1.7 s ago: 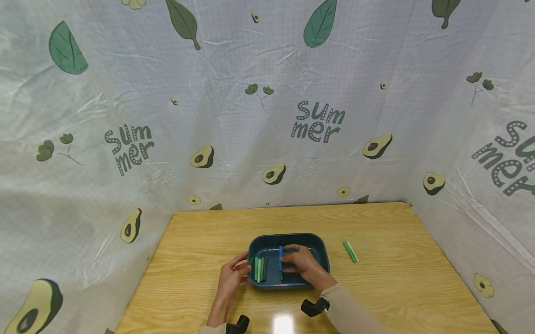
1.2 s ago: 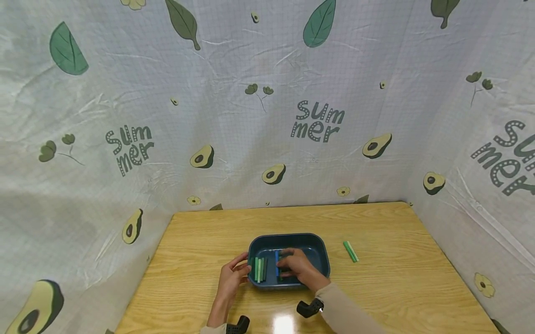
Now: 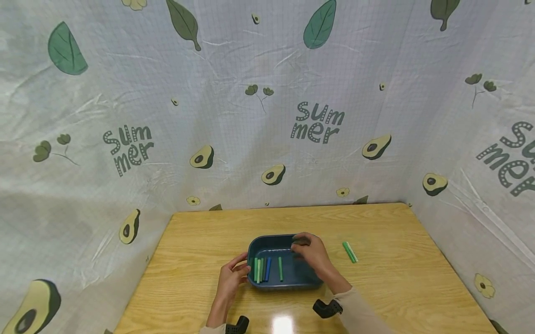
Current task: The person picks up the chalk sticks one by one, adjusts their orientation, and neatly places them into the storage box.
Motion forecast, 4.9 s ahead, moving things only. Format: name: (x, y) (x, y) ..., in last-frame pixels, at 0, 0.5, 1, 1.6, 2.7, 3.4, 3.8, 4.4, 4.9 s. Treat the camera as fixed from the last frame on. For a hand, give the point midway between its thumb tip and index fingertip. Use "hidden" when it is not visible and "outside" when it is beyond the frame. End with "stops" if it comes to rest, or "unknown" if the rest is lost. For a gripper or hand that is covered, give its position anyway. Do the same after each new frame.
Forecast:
right hand: (289, 242) (310, 233) (331, 229) (348, 232) (353, 247) (350, 249) (348, 250) (348, 250) (350, 246)

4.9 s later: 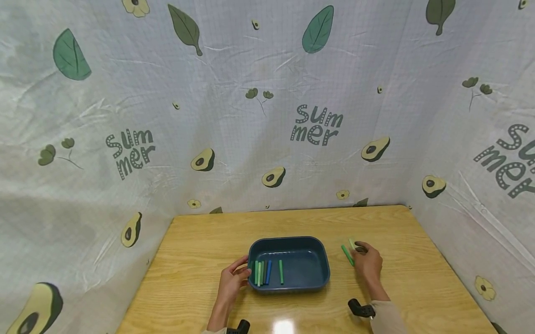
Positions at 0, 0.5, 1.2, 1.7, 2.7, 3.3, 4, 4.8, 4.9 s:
pale green chalk stick: (354, 247) (353, 244) (343, 239) (331, 238) (299, 249) (292, 262) (284, 269) stops
right hand: (351, 246) (350, 243) (343, 234) (330, 233) (298, 244) (289, 256) (287, 262) (304, 239) (308, 237)

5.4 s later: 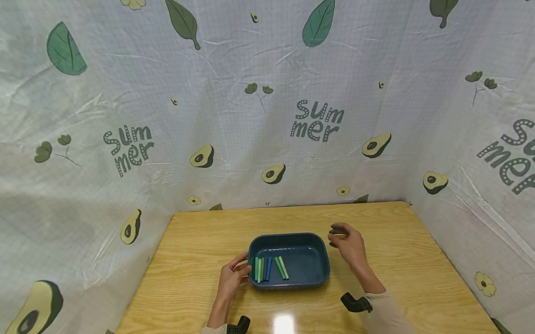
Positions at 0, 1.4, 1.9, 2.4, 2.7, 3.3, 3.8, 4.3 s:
green chalk stick: (348, 251) (348, 251) (348, 249) (348, 249) (347, 248) (349, 241) (344, 235) (337, 234)
right hand: (326, 230) (348, 240) (346, 243) (347, 244) (347, 244) (348, 239) (342, 229) (336, 228)

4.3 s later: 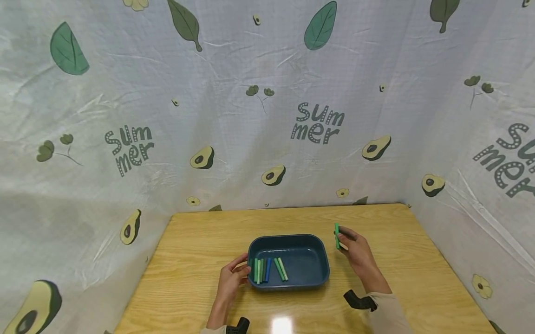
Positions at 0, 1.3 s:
green chalk stick: (337, 236) (303, 247)
right hand: (335, 230) (301, 241)

